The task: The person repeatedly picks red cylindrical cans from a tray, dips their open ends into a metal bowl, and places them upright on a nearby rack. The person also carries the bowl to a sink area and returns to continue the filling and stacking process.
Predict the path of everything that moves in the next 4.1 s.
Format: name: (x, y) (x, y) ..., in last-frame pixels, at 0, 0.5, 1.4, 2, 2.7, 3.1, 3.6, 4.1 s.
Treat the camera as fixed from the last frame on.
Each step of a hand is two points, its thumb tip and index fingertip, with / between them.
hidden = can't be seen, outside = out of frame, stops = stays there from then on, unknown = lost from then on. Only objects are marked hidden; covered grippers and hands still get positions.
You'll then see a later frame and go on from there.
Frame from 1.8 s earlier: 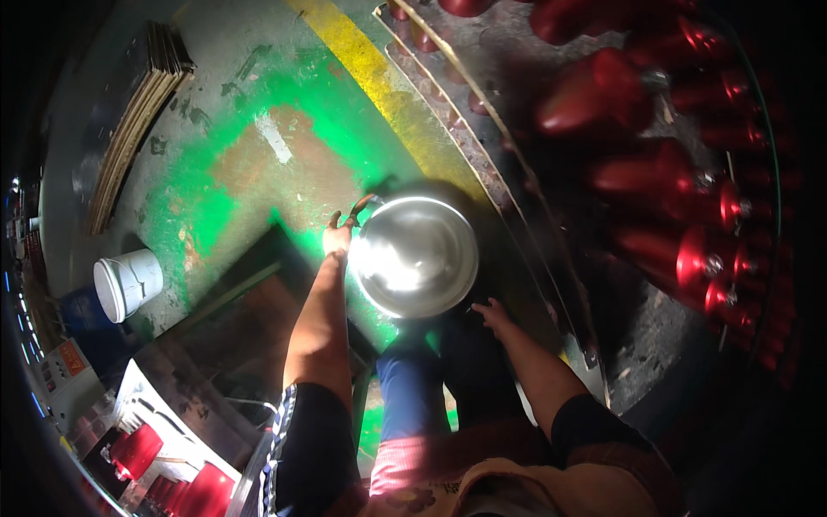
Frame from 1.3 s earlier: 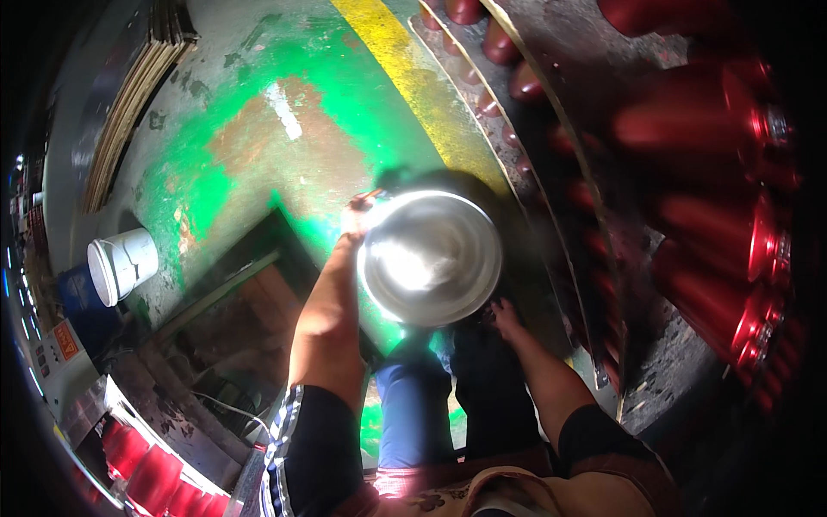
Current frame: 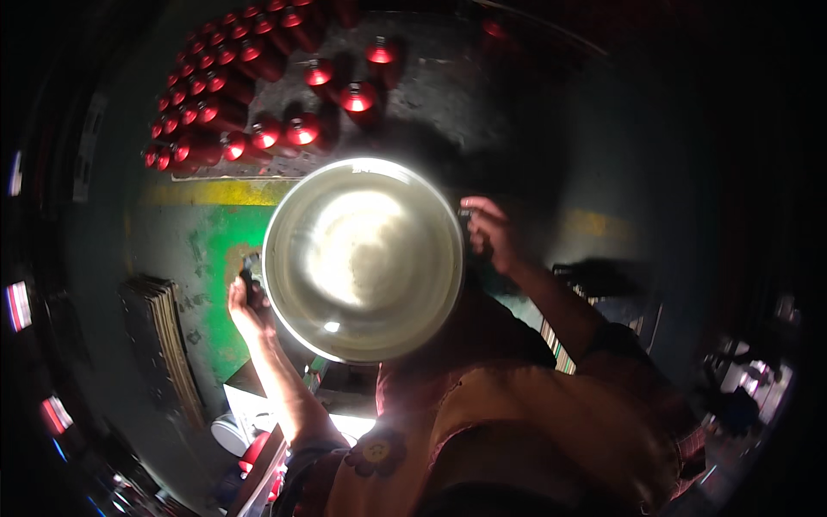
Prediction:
steel pot with two handles: (363, 260) (607, 183) (747, 164) (761, 156) (761, 151) (769, 162) (774, 164) (774, 166)
left hand: (236, 280)/(241, 277) (460, 75)/(474, 78) (729, 94)/(725, 100) (751, 107)/(747, 111) (753, 112)/(751, 115) (769, 145)/(767, 146) stops
right hand: (473, 217)/(464, 206) (661, 205)/(654, 192) (751, 210)/(752, 207) (762, 189)/(764, 188) (766, 174)/(767, 173) (767, 174)/(768, 173) (772, 179)/(773, 178) (774, 183)/(775, 182)

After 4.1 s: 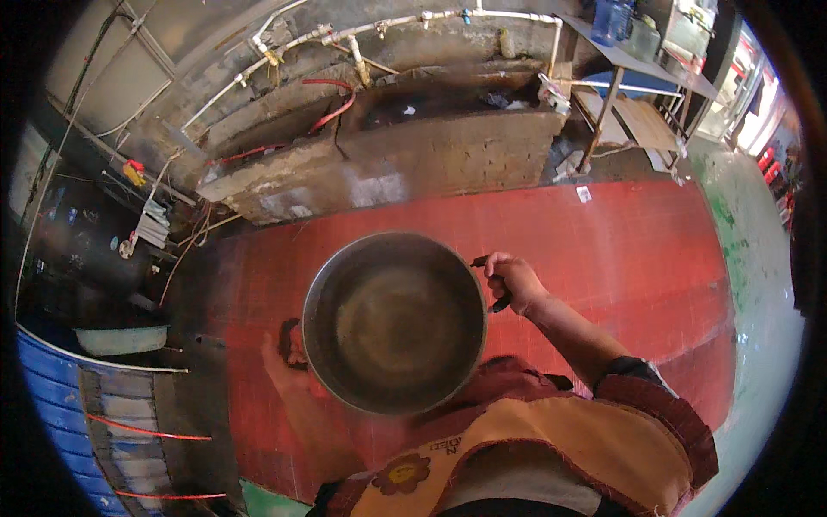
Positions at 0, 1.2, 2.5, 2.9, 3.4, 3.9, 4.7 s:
steel pot with two handles: (394, 323) (383, 135) (357, 103) (354, 83) (321, 96) (288, 203) (287, 285)
left hand: (266, 334)/(287, 325) (312, 138)/(323, 141) (331, 50)/(329, 55) (353, 30)/(351, 34) (310, 41)/(307, 45) (228, 260)/(232, 259) (435, 415)/(440, 412)
right hand: (493, 271)/(488, 271) (434, 122)/(429, 121) (407, 136)/(404, 136) (391, 122)/(390, 123) (371, 131)/(371, 131) (290, 153)/(290, 151) (258, 267)/(264, 266)

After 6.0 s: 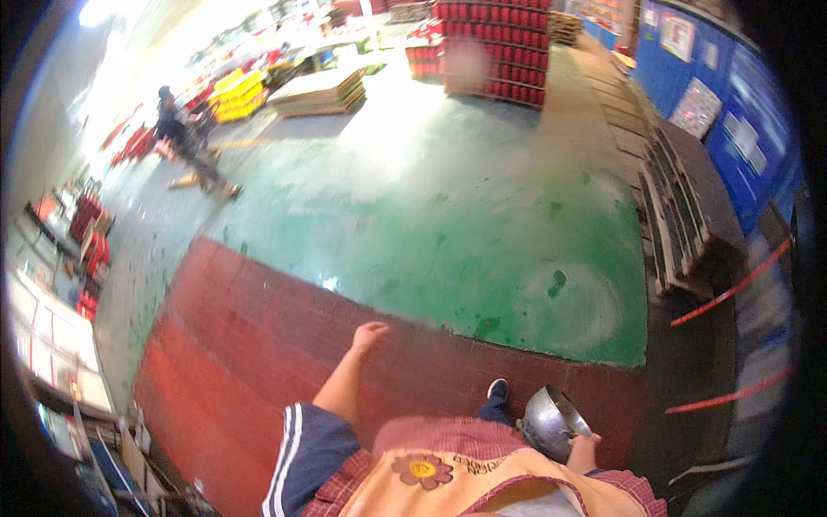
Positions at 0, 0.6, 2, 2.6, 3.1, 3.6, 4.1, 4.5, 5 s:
steel pot with two handles: (553, 424) (576, 337) (566, 306) (548, 232) (531, 152) (507, 109) (469, 73) (440, 60) (412, 55)
left hand: (386, 330)/(386, 329) (367, 362)/(369, 368) (343, 288)/(343, 293) (363, 269)/(362, 273) (382, 183)/(381, 183) (400, 99)/(400, 101) (391, 61)/(385, 63) (377, 59)/(374, 63) (378, 78)/(379, 80)
right hand: (596, 434)/(585, 431) (605, 335)/(599, 339) (609, 279)/(606, 288) (576, 219)/(573, 225) (558, 134)/(557, 139) (521, 96)/(522, 99) (480, 63)/(481, 64) (445, 50)/(445, 51) (413, 47)/(413, 49)

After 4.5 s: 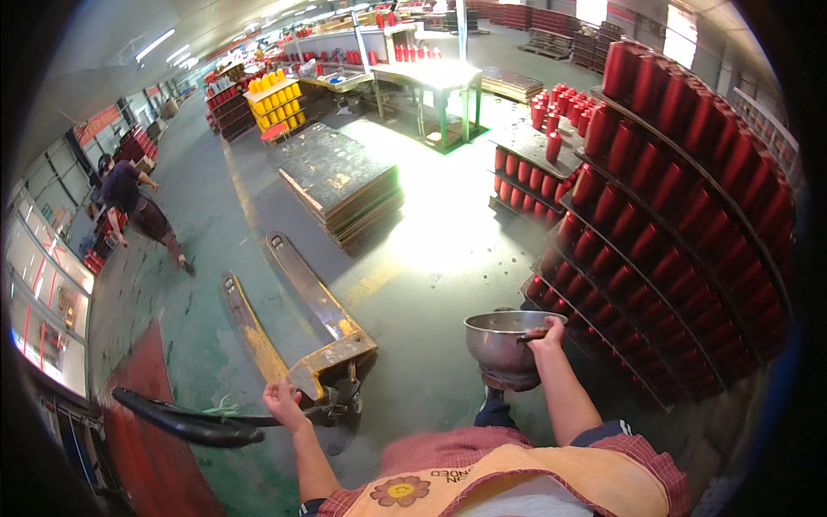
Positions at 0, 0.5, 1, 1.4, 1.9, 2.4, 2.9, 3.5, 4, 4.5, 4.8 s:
steel pot with two handles: (512, 346) (477, 245) (447, 171) (440, 141) (450, 113) (462, 111) (495, 111) (518, 124) (508, 142) (502, 141) (502, 141)
red metal can: hidden hidden (567, 142) (567, 142) (567, 142) (567, 142) (567, 142) (567, 142) (567, 142) (567, 142) (542, 137)
left hand: (281, 381)/(274, 382) (304, 382)/(307, 385) (311, 209)/(314, 213) (344, 155)/(345, 158) (364, 131)/(365, 132) (416, 91)/(417, 93) (442, 97)/(443, 99) (448, 100)/(448, 100) (451, 103)/(449, 106) (503, 100)/(506, 101) (545, 102)/(548, 101)
right hand: (547, 314)/(545, 318) (494, 212)/(492, 216) (470, 151)/(471, 154) (462, 126)/(461, 128) (465, 105)/(464, 106) (476, 109)/(474, 112) (489, 113)/(487, 117) (510, 132)/(510, 132) (493, 156)/(495, 158) (517, 113)/(520, 114) (544, 103)/(549, 102)

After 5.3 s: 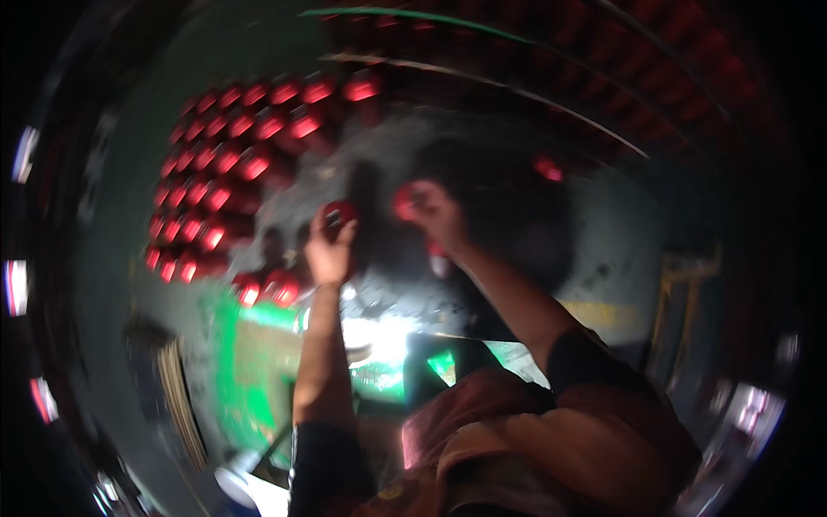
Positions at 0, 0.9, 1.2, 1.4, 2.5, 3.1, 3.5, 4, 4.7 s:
red metal can: (328, 248) hidden hidden hidden outside outside outside outside hidden
red metal can: (339, 220) hidden hidden hidden outside outside outside stops
red metal can: (438, 253) hidden hidden hidden outside outside outside outside outside
red metal can: (411, 203) (480, 327) (520, 372) (540, 379) (421, 490) outside (365, 496) (287, 431) (287, 431)
left hand: (349, 225)/(324, 209) (447, 313)/(443, 296) (514, 381)/(512, 365) (522, 425)/(522, 411) outside outside outside outside outside
right hand: (407, 211)/(416, 187) (496, 360)/(497, 344) (547, 413)/(549, 398) (571, 432)/(571, 423) outside outside outside outside outside

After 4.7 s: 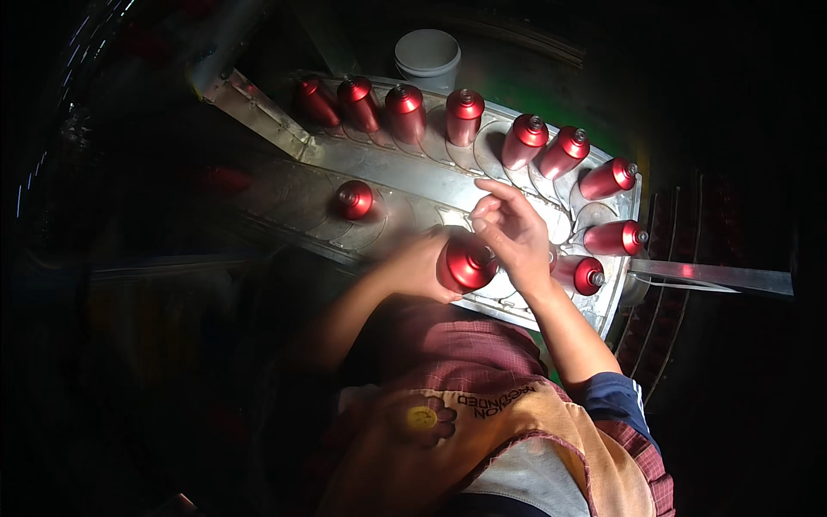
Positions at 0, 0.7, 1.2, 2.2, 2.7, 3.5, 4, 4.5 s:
red metal can: (468, 264) (580, 301) (692, 388) hidden hidden hidden hidden hidden
red metal can: hidden hidden hidden (778, 313) (774, 307) (752, 325) (724, 312) (756, 281)
red metal can: hidden hidden hidden (779, 351) (774, 350) (767, 358) (750, 339) (768, 352)
left hand: (462, 291)/(470, 238) (556, 299)/(547, 260) (679, 406)/(676, 407) (770, 317)/(774, 311) (767, 313)/(774, 307) (750, 314)/(746, 312) (716, 305)/(722, 309) (754, 264)/(754, 255)
right hand: (484, 225)/(484, 184) (702, 362)/(701, 325) (724, 441)/(726, 430) (765, 368)/(770, 365) (767, 345)/(773, 342) (760, 362)/(757, 355) (739, 332)/(738, 328) (759, 360)/(765, 354)

